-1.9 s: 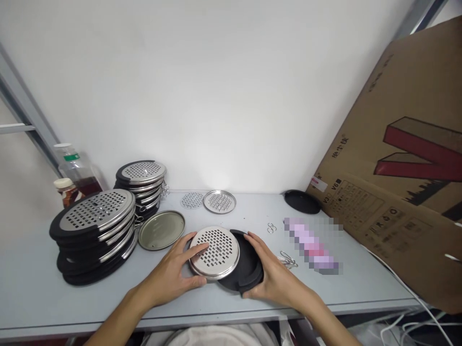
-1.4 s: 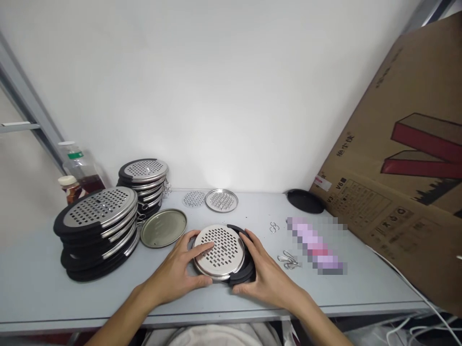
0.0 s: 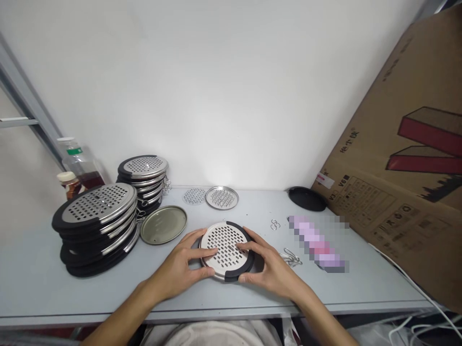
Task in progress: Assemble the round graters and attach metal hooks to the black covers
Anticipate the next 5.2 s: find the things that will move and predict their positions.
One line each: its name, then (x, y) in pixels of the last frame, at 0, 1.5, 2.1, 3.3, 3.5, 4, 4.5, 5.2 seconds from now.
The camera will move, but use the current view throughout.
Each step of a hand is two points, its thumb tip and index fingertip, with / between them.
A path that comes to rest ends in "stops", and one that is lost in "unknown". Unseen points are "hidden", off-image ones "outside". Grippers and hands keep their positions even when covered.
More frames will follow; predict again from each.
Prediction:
round perforated steel grater tin: (224, 250) (223, 239) hidden hidden hidden hidden hidden hidden
round black cover: (232, 253) (232, 247) (226, 249) (220, 254) stops
metal clip hook: (291, 259) (291, 259) (291, 259) (291, 259) (291, 259) (291, 259) (281, 262) (268, 265)
left hand: (212, 270)/(217, 250) (202, 262)/(200, 224) (201, 255)/(209, 237) (204, 285)/(212, 240) (204, 281)/(211, 240) (203, 277)/(210, 239) (202, 273)/(209, 238) (278, 226)/(272, 221)
right hand: (241, 281)/(238, 247) (245, 265)/(243, 241) (246, 253)/(246, 230) (234, 292)/(235, 241) (234, 293)/(235, 240) (240, 280)/(242, 234) (282, 251)/(278, 257) (284, 276)/(266, 266)

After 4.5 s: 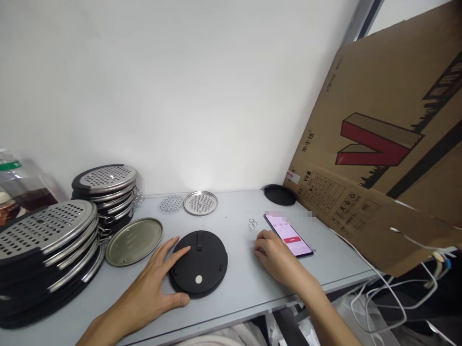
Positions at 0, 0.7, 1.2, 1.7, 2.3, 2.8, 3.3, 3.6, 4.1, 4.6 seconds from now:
metal clip hook: (257, 260) (245, 266) (245, 268) (244, 270) (201, 234) (205, 240) (202, 240) (201, 241) (201, 242) (201, 247)
small metal wire hook: (252, 224) (252, 224) (254, 223) (234, 227) (197, 235) (200, 239) (198, 239) (197, 239) (196, 241) (196, 247)
left hand: (180, 289)/(186, 248) (254, 225)/(249, 221) (253, 221)/(248, 217) (253, 232)/(251, 230) (197, 237)/(200, 234) (202, 242)/(207, 236) (199, 243)/(204, 236) (200, 243)/(201, 237) (199, 246)/(202, 238) (198, 246)/(201, 247)
right hand: (258, 249)/(255, 256) (261, 274)/(245, 267) (260, 278)/(246, 271) (255, 271)/(248, 275) (202, 231)/(200, 233) (205, 235)/(204, 239) (205, 245)/(201, 248) (205, 242)/(201, 249) (206, 240)/(204, 243) (200, 252)/(200, 249)

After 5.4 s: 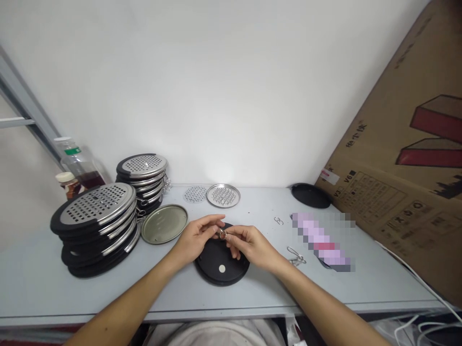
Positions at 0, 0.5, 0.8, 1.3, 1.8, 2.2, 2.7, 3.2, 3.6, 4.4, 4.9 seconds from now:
metal clip hook: (223, 234) (225, 230) (225, 231) (226, 230) (228, 238) (228, 239) (227, 237) (227, 236) (226, 236) (226, 229) (227, 218)
small metal wire hook: (219, 232) (221, 230) (221, 229) (223, 229) (225, 235) (225, 237) (223, 235) (224, 234) (223, 235) (223, 227) (224, 217)
left hand: (220, 229)/(226, 219) (226, 234)/(228, 227) (224, 234)/(229, 226) (225, 233)/(229, 227) (228, 238)/(233, 234) (228, 241)/(231, 236) (227, 241)/(235, 233) (225, 239)/(233, 232) (223, 239)/(233, 232) (220, 228)/(225, 227) (223, 219)/(227, 218)
right hand: (225, 234)/(226, 246) (228, 235)/(222, 239) (228, 232)/(227, 245) (226, 233)/(226, 234) (228, 240)/(230, 248) (229, 242)/(229, 249) (229, 241)/(232, 249) (229, 238)/(234, 250) (229, 238)/(228, 245) (227, 231)/(227, 240) (228, 224)/(223, 219)

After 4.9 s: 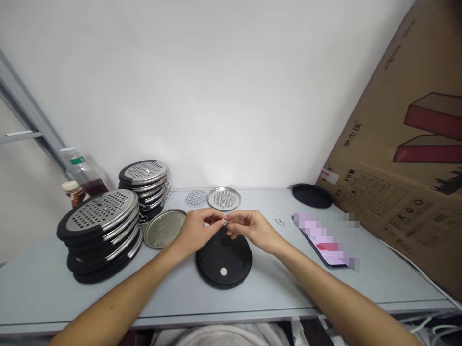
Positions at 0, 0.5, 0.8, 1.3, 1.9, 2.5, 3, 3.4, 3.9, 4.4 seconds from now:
metal clip hook: (227, 221) (224, 244) (224, 233) (223, 234) (223, 233) (222, 235) (224, 235) (225, 235) (238, 227) (248, 225)
small metal wire hook: (224, 220) (221, 243) (221, 233) (220, 234) (220, 233) (220, 235) (222, 235) (223, 235) (235, 229) (243, 226)
left hand: (223, 223)/(227, 221) (220, 242)/(222, 243) (217, 233)/(222, 233) (215, 236)/(221, 236) (213, 236)/(221, 236) (214, 237)/(221, 240) (216, 238)/(224, 239) (217, 238)/(225, 238) (230, 258)/(233, 235) (222, 295)/(236, 242)
right hand: (228, 227)/(224, 223) (230, 243)/(224, 245) (232, 236)/(223, 234) (231, 237)/(219, 234) (231, 239)/(217, 236) (230, 240)/(218, 240) (232, 239)/(223, 242) (233, 240)/(225, 241) (245, 227)/(237, 224) (250, 224)/(245, 221)

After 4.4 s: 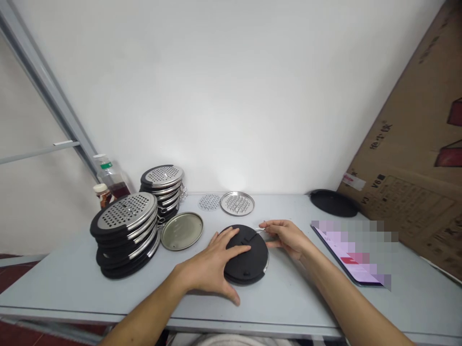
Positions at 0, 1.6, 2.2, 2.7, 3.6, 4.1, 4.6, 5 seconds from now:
round black cover: (242, 254) hidden hidden (104, 217) stops
shallow gold metal tray: (182, 231) (182, 231) (182, 231) (218, 245) (235, 259) stops
thin perforated metal disc: (209, 202) (209, 202) (209, 202) (209, 202) (209, 223) (214, 222) (230, 237) (239, 257)
right hand: (265, 229)/(260, 226) (254, 233)/(253, 237) (254, 232)/(253, 235) (257, 227)/(256, 233) (255, 239)/(250, 236) (255, 235)/(252, 233) stops

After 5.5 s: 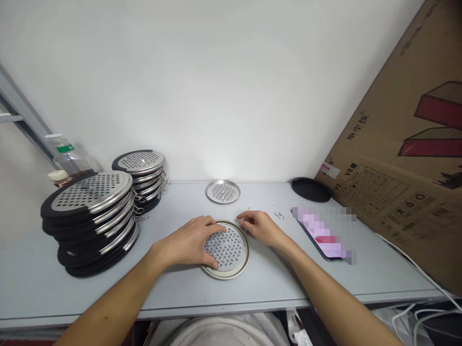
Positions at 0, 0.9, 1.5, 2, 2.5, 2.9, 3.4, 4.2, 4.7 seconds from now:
perforated steel grater lid: (222, 191) (222, 191) (222, 191) (222, 191) (232, 195) (233, 192) (221, 238) (220, 245) (221, 248)
left hand: (217, 269)/(228, 232) (205, 228)/(213, 230) (200, 226)/(209, 227) (200, 220)/(207, 219) (198, 217)/(205, 208) (211, 221)/(201, 185) (202, 236)/(204, 218) (207, 238)/(209, 226) (209, 238)/(210, 228)
right hand: (240, 221)/(236, 220) (231, 236)/(229, 230) (248, 213)/(243, 209) (243, 214)/(237, 210) (241, 203)/(236, 205) (247, 189)/(247, 191) (237, 220)/(236, 223) (235, 226)/(237, 235) (235, 229)/(236, 233)

